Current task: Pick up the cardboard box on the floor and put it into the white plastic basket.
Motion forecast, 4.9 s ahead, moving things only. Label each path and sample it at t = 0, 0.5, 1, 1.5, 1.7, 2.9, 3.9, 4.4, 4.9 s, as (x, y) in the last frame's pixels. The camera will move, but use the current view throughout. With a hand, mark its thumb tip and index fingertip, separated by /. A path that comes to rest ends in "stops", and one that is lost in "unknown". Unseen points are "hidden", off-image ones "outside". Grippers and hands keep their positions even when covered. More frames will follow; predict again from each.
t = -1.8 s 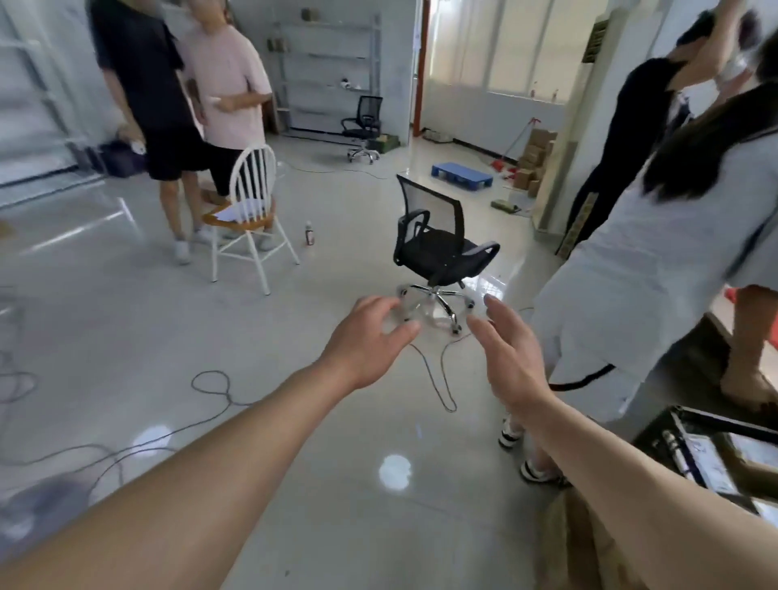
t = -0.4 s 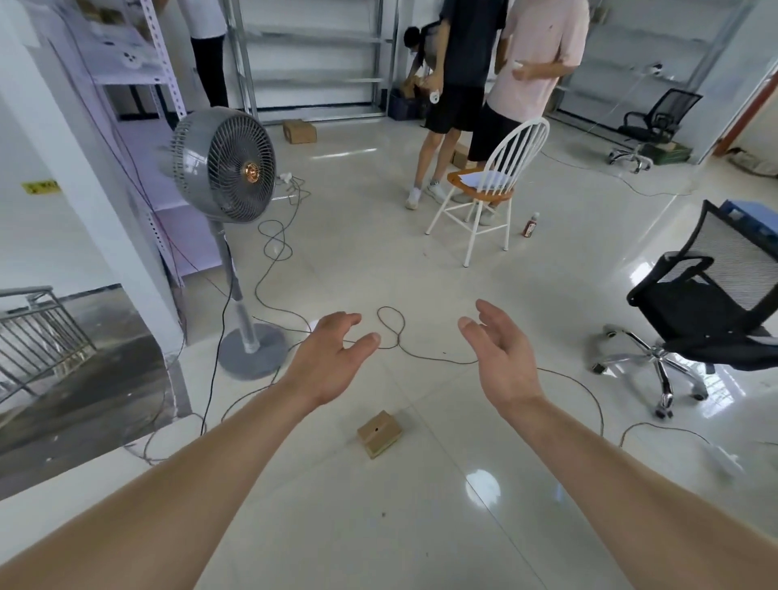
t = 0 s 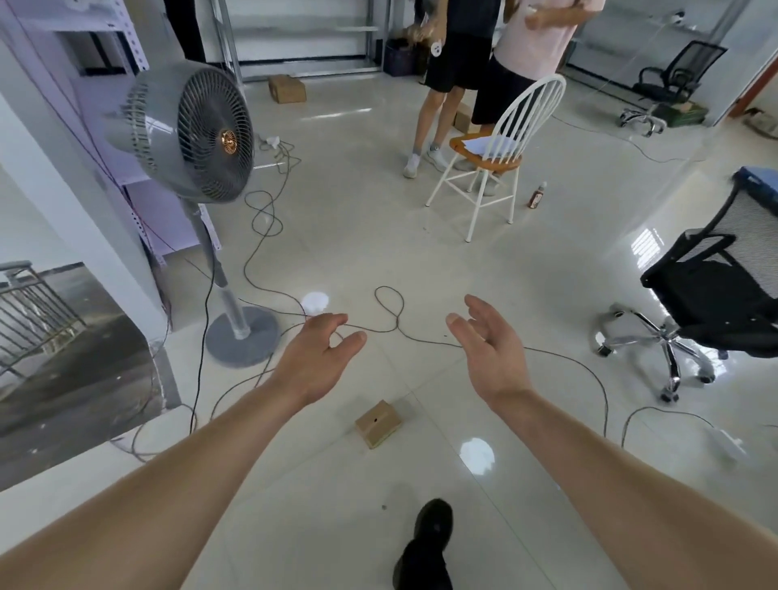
small cardboard box with white label: (378, 423) (378, 423) (378, 423) (378, 423) (376, 423) (379, 415) (543, 340) outside outside
left hand: (360, 330)/(347, 313) (388, 293)/(373, 292) (379, 356)/(376, 364) (360, 402)/(359, 405) (360, 405)/(360, 413) (364, 391)/(372, 404) (545, 285)/(549, 319) outside unknown
right hand: (451, 315)/(462, 293) (446, 283)/(453, 278) (423, 344)/(429, 342) (384, 389)/(390, 386) (376, 394)/(381, 393) (397, 395)/(388, 407) (599, 338)/(575, 353) outside unknown

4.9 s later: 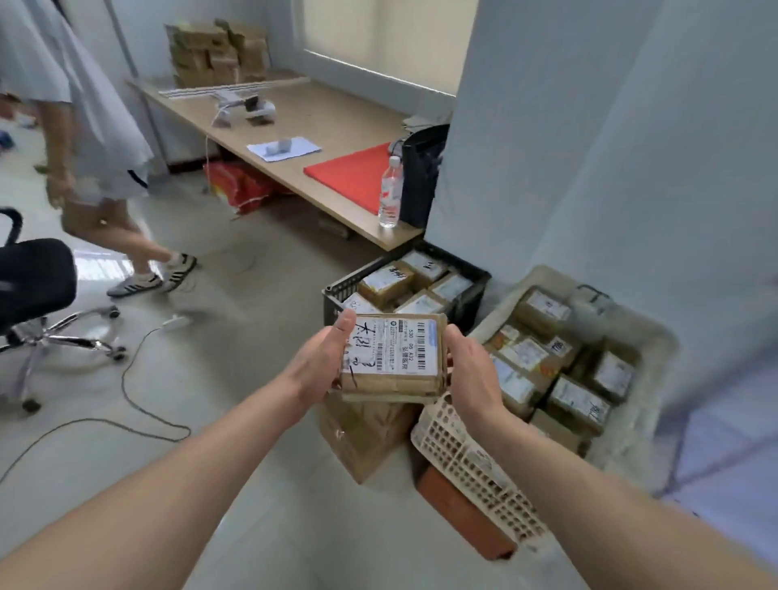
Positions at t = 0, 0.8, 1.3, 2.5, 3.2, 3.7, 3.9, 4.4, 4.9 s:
small cardboard box with white label: (391, 355) (567, 342) (594, 348) (587, 338) (589, 339) (589, 339) (589, 339) hidden hidden
left hand: (344, 311)/(368, 341) (578, 270)/(561, 306) (589, 301)/(600, 325) (583, 317)/(577, 337) (578, 282)/(582, 288) (528, 260)/(512, 246) (493, 273)/(472, 254) (267, 391)/(219, 364) outside
right hand: (446, 320)/(427, 348) (619, 334)/(603, 351) (621, 351)/(623, 351) (586, 353)/(591, 334) (586, 291)/(594, 287) (545, 260)/(544, 253) (515, 257)/(512, 247) (321, 335)/(317, 304) outside

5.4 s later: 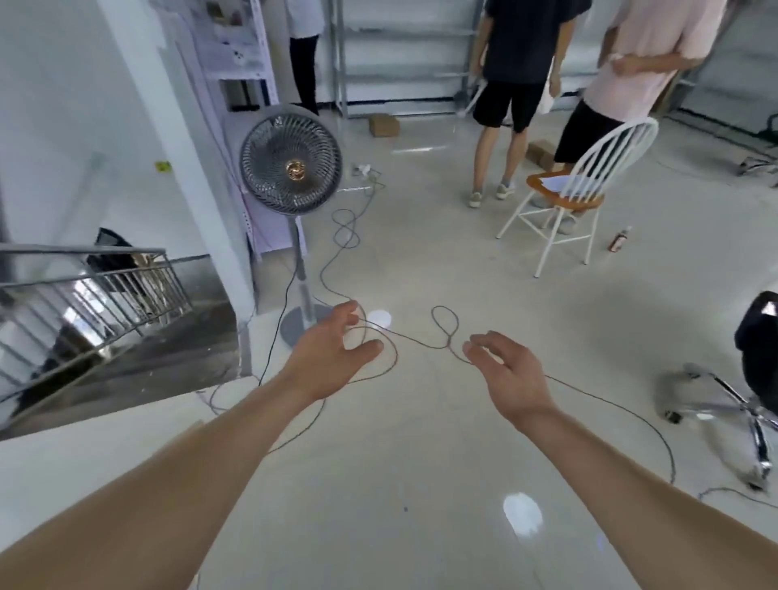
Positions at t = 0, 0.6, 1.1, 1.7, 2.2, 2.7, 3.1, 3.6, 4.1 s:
left hand: (387, 341)/(365, 312) (217, 389)/(168, 329) (52, 356)/(17, 340) (11, 359)/outside (77, 363)/(47, 365) (142, 427)/(126, 436) (162, 436)/(151, 452) (150, 444)/(170, 461) (155, 448)/(169, 456)
right hand: (466, 344)/(466, 340) (278, 368)/(288, 314) (140, 330)/(169, 300) (102, 312)/(116, 313) (133, 336)/(145, 332) (172, 410)/(185, 399) (171, 431)/(188, 428) (203, 416)/(208, 432) (201, 427)/(201, 436)

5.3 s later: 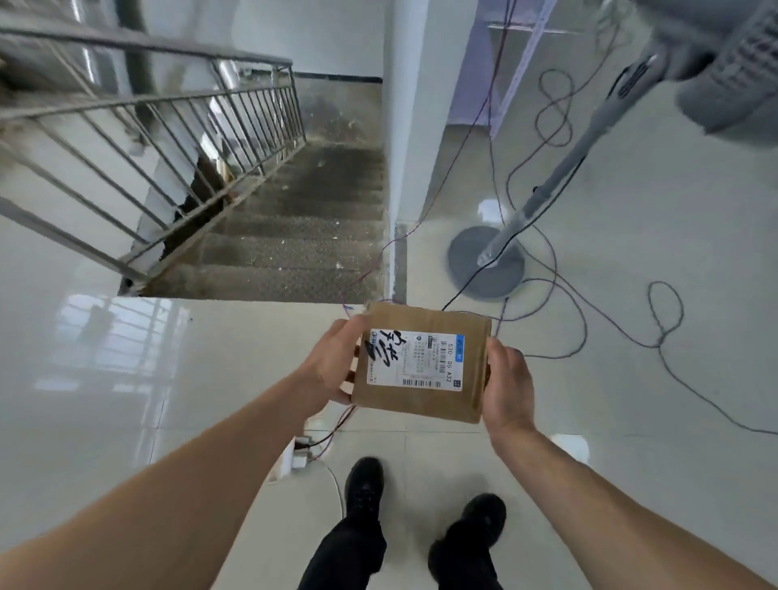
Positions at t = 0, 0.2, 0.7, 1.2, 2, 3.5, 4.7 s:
wider cardboard box with blue-marked label: (421, 361) (515, 390) outside outside hidden hidden hidden
left hand: (370, 314)/(373, 333) (486, 335)/(474, 351) outside unknown
right hand: (490, 338)/(473, 365) (616, 381)/(574, 404) outside unknown

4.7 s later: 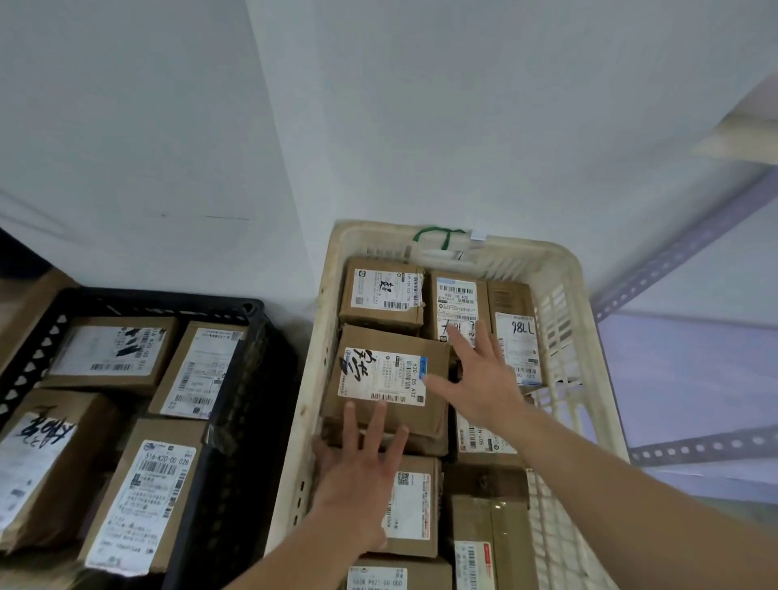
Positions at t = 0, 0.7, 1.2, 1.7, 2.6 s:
left hand: (380, 531)/(403, 423) (378, 533)/(401, 417) (378, 531)/(401, 416) outside/(405, 536) outside/(16, 492)
right hand: (421, 375)/(449, 321) (450, 362)/(469, 323) (452, 392)/(471, 334) (459, 586)/(454, 527) (116, 545)/(111, 439)

